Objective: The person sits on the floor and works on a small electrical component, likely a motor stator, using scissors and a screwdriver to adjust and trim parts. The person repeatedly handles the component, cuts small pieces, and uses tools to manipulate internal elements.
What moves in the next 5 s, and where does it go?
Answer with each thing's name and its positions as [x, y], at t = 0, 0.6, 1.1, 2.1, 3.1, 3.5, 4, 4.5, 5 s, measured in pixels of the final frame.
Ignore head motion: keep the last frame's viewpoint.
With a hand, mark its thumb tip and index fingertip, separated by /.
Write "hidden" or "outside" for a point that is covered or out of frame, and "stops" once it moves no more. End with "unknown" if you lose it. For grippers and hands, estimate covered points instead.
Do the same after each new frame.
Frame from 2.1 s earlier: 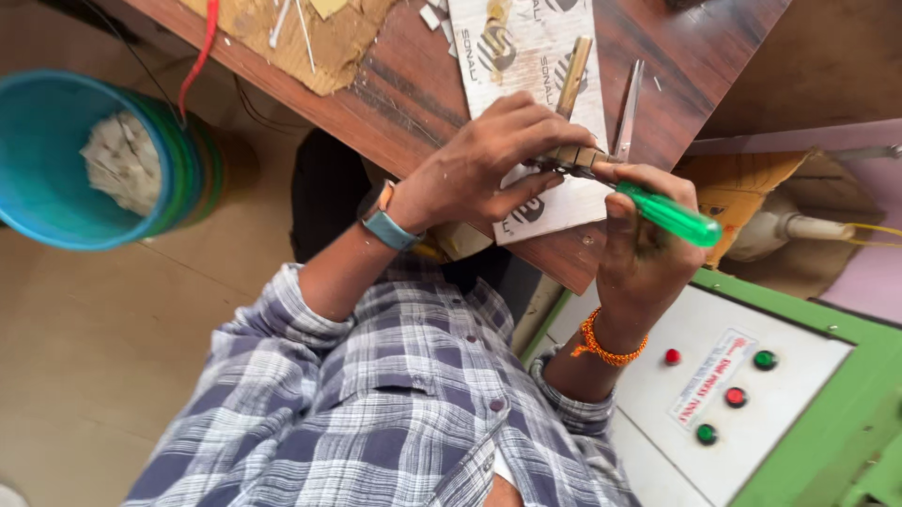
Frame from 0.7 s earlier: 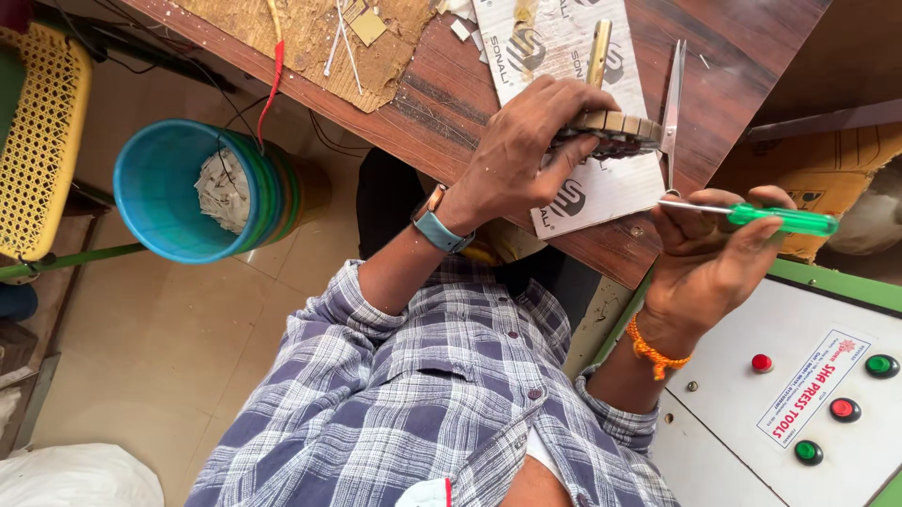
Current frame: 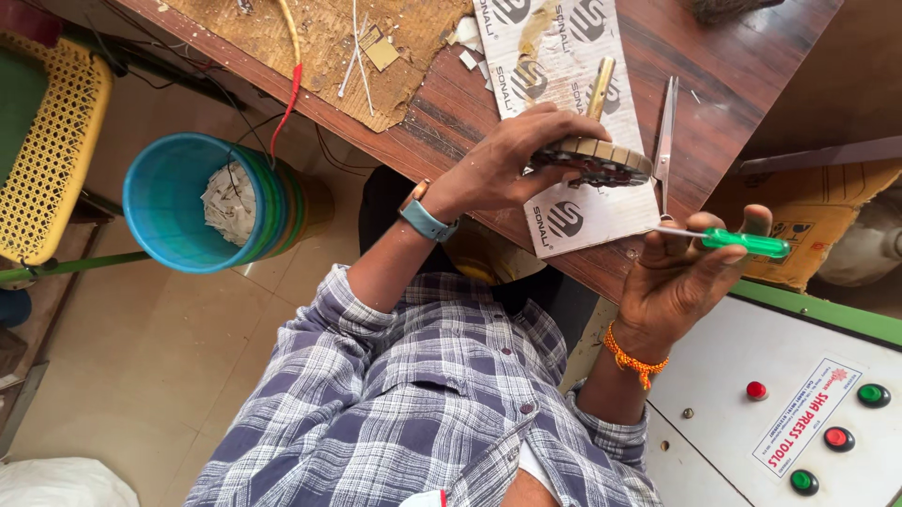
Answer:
round motor stator with metal shaft: [592, 159] [600, 140] [593, 137] [590, 138] [585, 129] [580, 132] [585, 134] [603, 213] [591, 230]
green-handled screwdriver: [722, 239] [709, 210] [685, 174] [649, 168] [636, 189] [604, 202] [607, 194] [634, 116] [588, 141]
left hand: [577, 177]/[599, 131] [596, 149]/[612, 107] [582, 135]/[601, 102] [578, 132]/[594, 103] [571, 118]/[587, 90] [574, 114]/[583, 86] [579, 122]/[586, 91] [581, 234]/[630, 146] [579, 251]/[620, 159]
right hand: [748, 258]/[754, 208] [692, 219]/[715, 202] [665, 188]/[678, 176] [641, 179]/[662, 173] [599, 166]/[623, 165] [591, 158]/[613, 162] [629, 155]/[645, 154] [672, 97]/[681, 83] [614, 237]/[621, 218]

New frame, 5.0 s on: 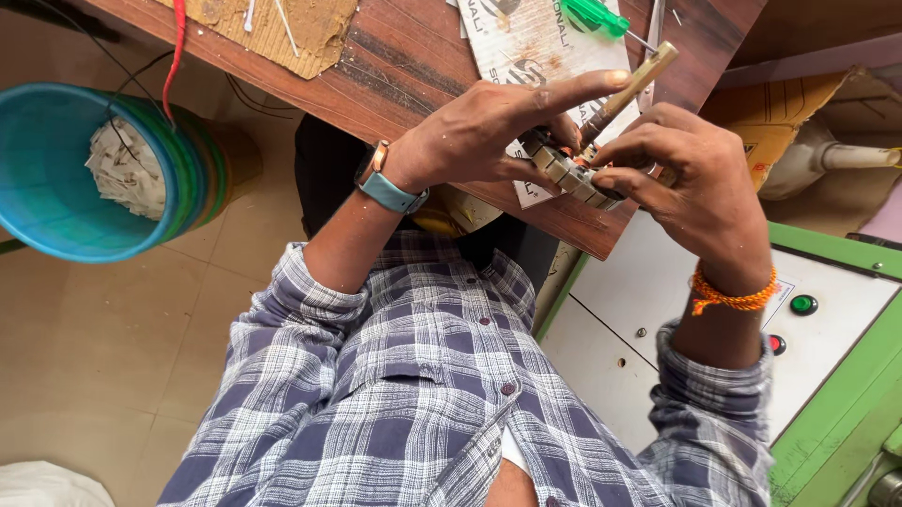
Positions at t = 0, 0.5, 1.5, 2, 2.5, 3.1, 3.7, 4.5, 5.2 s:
round motor stator with metal shaft: [571, 168] [572, 167] [573, 112] [583, 101] [590, 116] [583, 113] [563, 105] [572, 103] [593, 132]
small white insulation piece: hidden hidden [725, 128] [614, 155] [602, 144] [585, 147] [582, 118] [587, 120] [644, 159]
left hand: [556, 191]/[610, 76] [558, 184]/[609, 76] [553, 127]/[566, 67] [570, 127]/[599, 51] [571, 138]/[609, 84] [572, 123]/[591, 74] [533, 111]/[571, 80] [584, 78]/[579, 2] [582, 156]/[581, 115]
right hand: [597, 174]/[604, 150] [602, 168]/[603, 170] [729, 144]/[741, 128] [628, 148]/[649, 152] [597, 143]/[623, 149] [592, 145]/[614, 148] [589, 116]/[605, 120] [596, 119]/[611, 119] [653, 162]/[672, 158]

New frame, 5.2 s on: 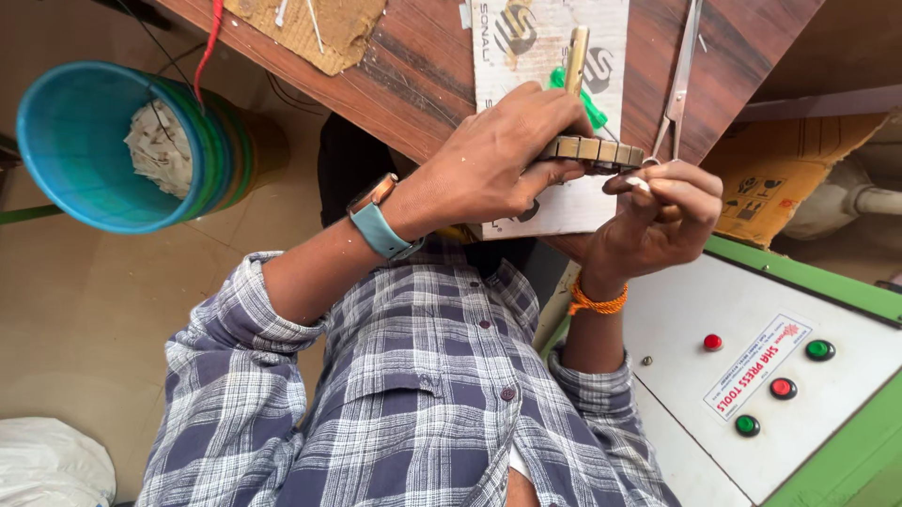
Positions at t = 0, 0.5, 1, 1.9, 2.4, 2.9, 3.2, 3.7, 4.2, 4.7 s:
round motor stator with metal shaft: [586, 152] [595, 157] [590, 152] [594, 147] [594, 154] [592, 168] [575, 178] [574, 181] stops
small white insulation piece: [636, 183] [602, 175] [597, 168] [593, 163] hidden hidden hidden hidden hidden hidden
left hand: [575, 174]/[576, 134] [579, 171]/[577, 129] [580, 173]/[586, 122] [560, 149]/[578, 120] [556, 163]/[570, 135] [583, 203]/[597, 138] [570, 207]/[576, 147] [570, 207]/[573, 158] [562, 224]/[583, 170] [553, 211]/[575, 169]
right hand: [643, 187]/[663, 184] [613, 172]/[615, 174] [606, 165]/[618, 171] [605, 164]/[604, 168] [586, 169]/[590, 174] [587, 187]/[627, 145] [568, 196]/[599, 160] [568, 193]/[593, 168] [569, 205]/[595, 174] [567, 196]/[592, 180]

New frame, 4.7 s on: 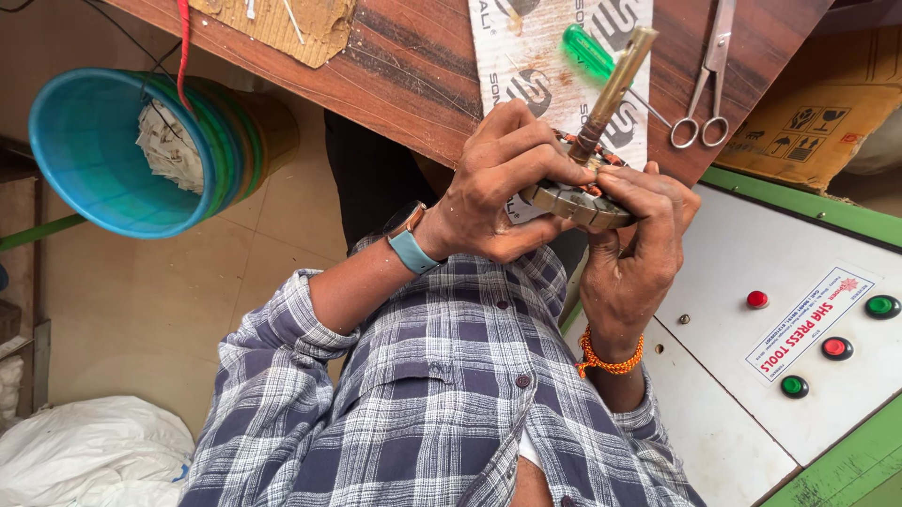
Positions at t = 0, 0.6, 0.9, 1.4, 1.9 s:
round motor stator with metal shaft: [578, 192] [578, 171] [578, 163] [579, 114] [558, 99]
left hand: [563, 219]/[583, 176] [563, 190]/[585, 154] [567, 191]/[591, 140] [570, 117]/[592, 70] [568, 126]/[556, 53]
right hand: [576, 204]/[604, 185] [573, 176]/[614, 139] [579, 173]/[619, 139] [593, 141]/[630, 107] [574, 159]/[598, 104]

